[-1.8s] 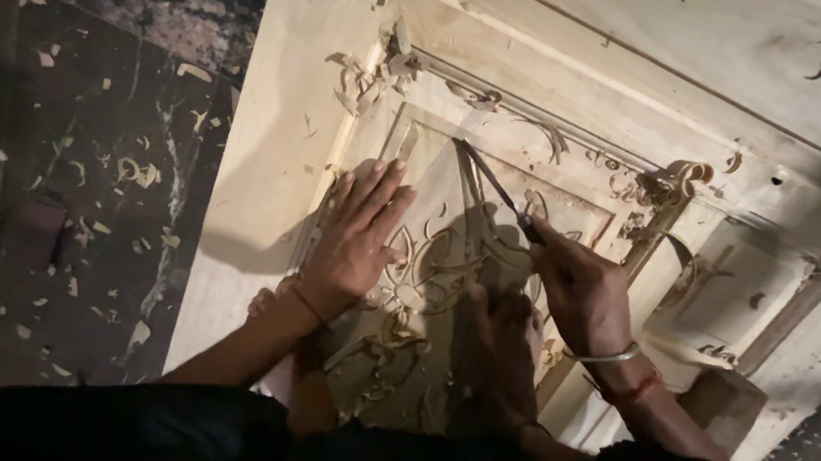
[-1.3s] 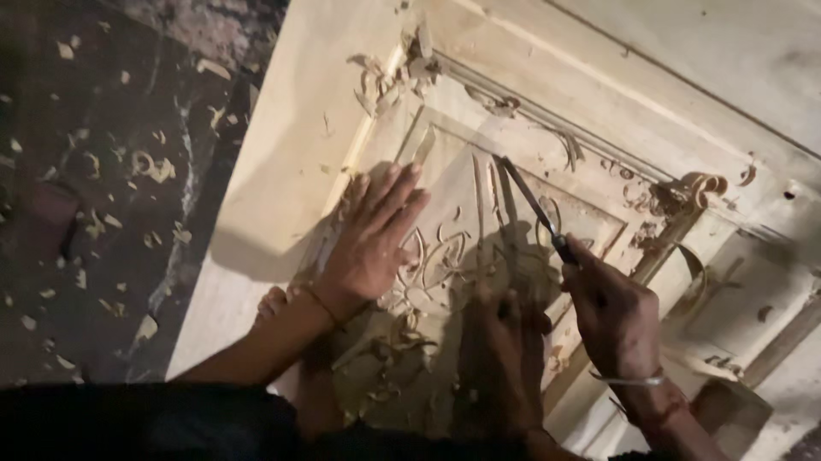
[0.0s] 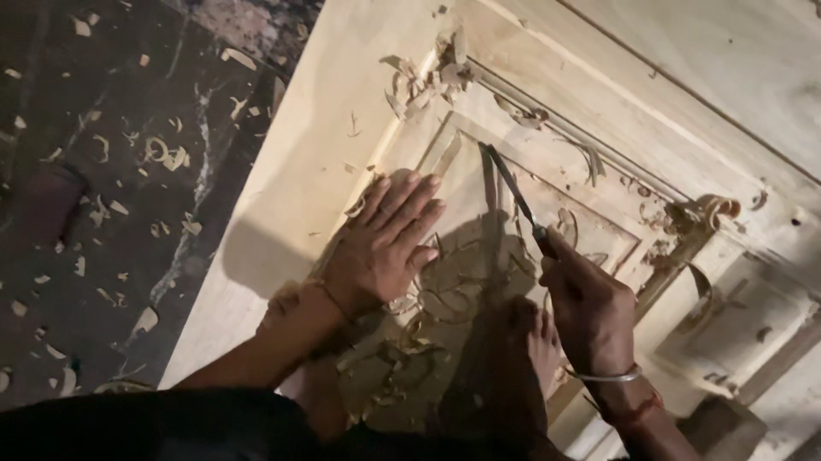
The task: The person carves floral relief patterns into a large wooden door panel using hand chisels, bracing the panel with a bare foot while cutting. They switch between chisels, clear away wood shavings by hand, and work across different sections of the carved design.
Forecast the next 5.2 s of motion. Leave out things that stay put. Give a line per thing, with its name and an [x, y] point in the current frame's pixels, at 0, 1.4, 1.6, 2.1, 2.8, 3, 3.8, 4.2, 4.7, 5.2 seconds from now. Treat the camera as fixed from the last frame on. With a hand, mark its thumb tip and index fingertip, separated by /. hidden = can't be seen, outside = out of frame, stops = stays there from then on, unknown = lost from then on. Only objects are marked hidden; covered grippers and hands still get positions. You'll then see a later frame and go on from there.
flat steel chisel with dark handle: [525, 209] [524, 205] [524, 203] [516, 197] [495, 217] [526, 196] [563, 249] [595, 152] [603, 161] [593, 152]
left hand: [436, 251]/[441, 199] [436, 250]/[444, 199] [438, 249]/[448, 198] [432, 251]/[450, 200] [430, 244]/[416, 190] [437, 242]/[422, 186] [388, 202]/[381, 165] [351, 171]/[342, 137] [340, 191]/[335, 153] [338, 190]/[331, 154]
right hand: [548, 258]/[552, 224] [546, 249]/[549, 215] [544, 253]/[547, 219] [549, 250]/[550, 220] [534, 262]/[528, 233] [556, 245]/[553, 217] [552, 313]/[558, 286] [526, 346]/[548, 328] [547, 372]/[557, 369] [536, 371]/[545, 369]

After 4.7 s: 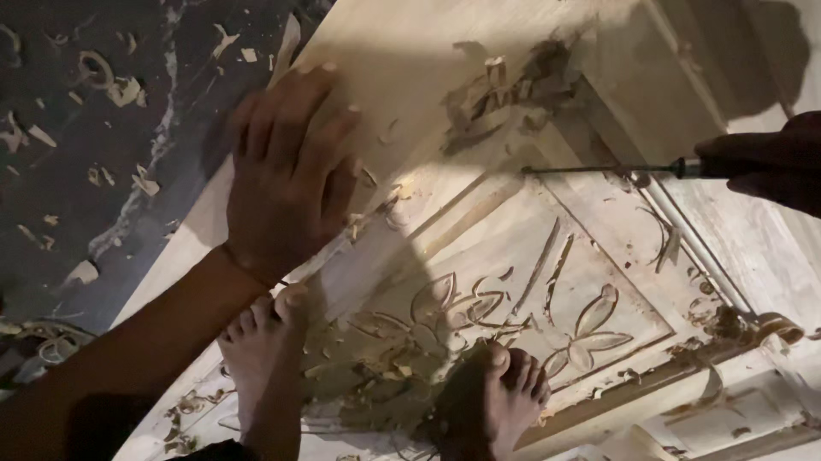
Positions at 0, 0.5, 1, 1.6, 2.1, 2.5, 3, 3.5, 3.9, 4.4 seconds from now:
flat steel chisel with dark handle: [639, 169] [633, 157] [607, 166] [595, 173] [589, 172] [585, 174] [510, 230] [513, 229] [536, 213] [539, 202]
left hand: [344, 156]/[349, 112] [343, 154]/[344, 111] [350, 148]/[352, 108] [356, 144]/[353, 106] [361, 144]/[358, 103] [357, 146]/[357, 102] [362, 137]/[362, 97] [363, 135]/[362, 99] [366, 131]/[364, 98] [366, 129]/[364, 93]
right hand: [505, 359]/[514, 356] [495, 357]/[503, 354] [499, 348]/[506, 351] [508, 344]/[516, 346] [514, 338]/[531, 341] [510, 334]/[512, 341] [571, 238]/[547, 209] [586, 247]/[540, 218] [601, 253]/[555, 227] [609, 239]/[556, 209]

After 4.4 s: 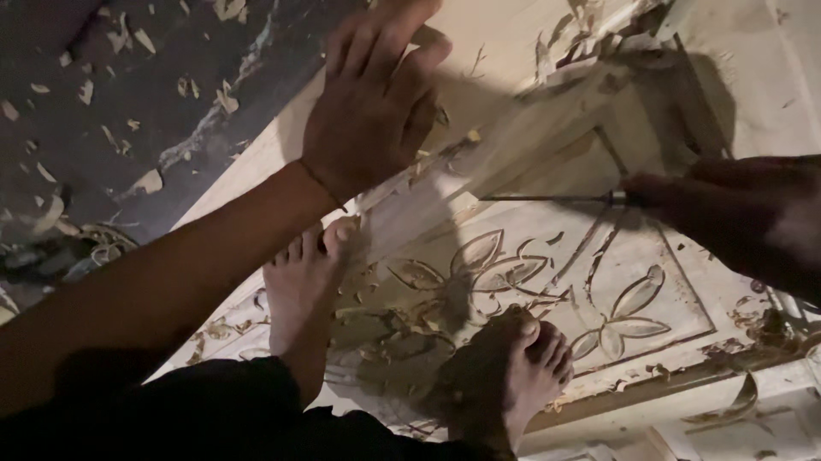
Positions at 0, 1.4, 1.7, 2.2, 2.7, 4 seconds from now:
flat steel chisel with dark handle: [580, 199] [539, 217] [515, 234] [691, 172] [524, 243] outside
left hand: [425, 95]/[433, 55] [427, 90]/[431, 52] [431, 91]/[431, 49] [424, 76]/[427, 35] [432, 60]/[440, 21] [518, 256]/[552, 232]
right hand: [647, 244]/[597, 207] [616, 237]/[578, 206] [585, 248]/[560, 225] [709, 243]/[720, 204] [562, 292]/[565, 261] outside

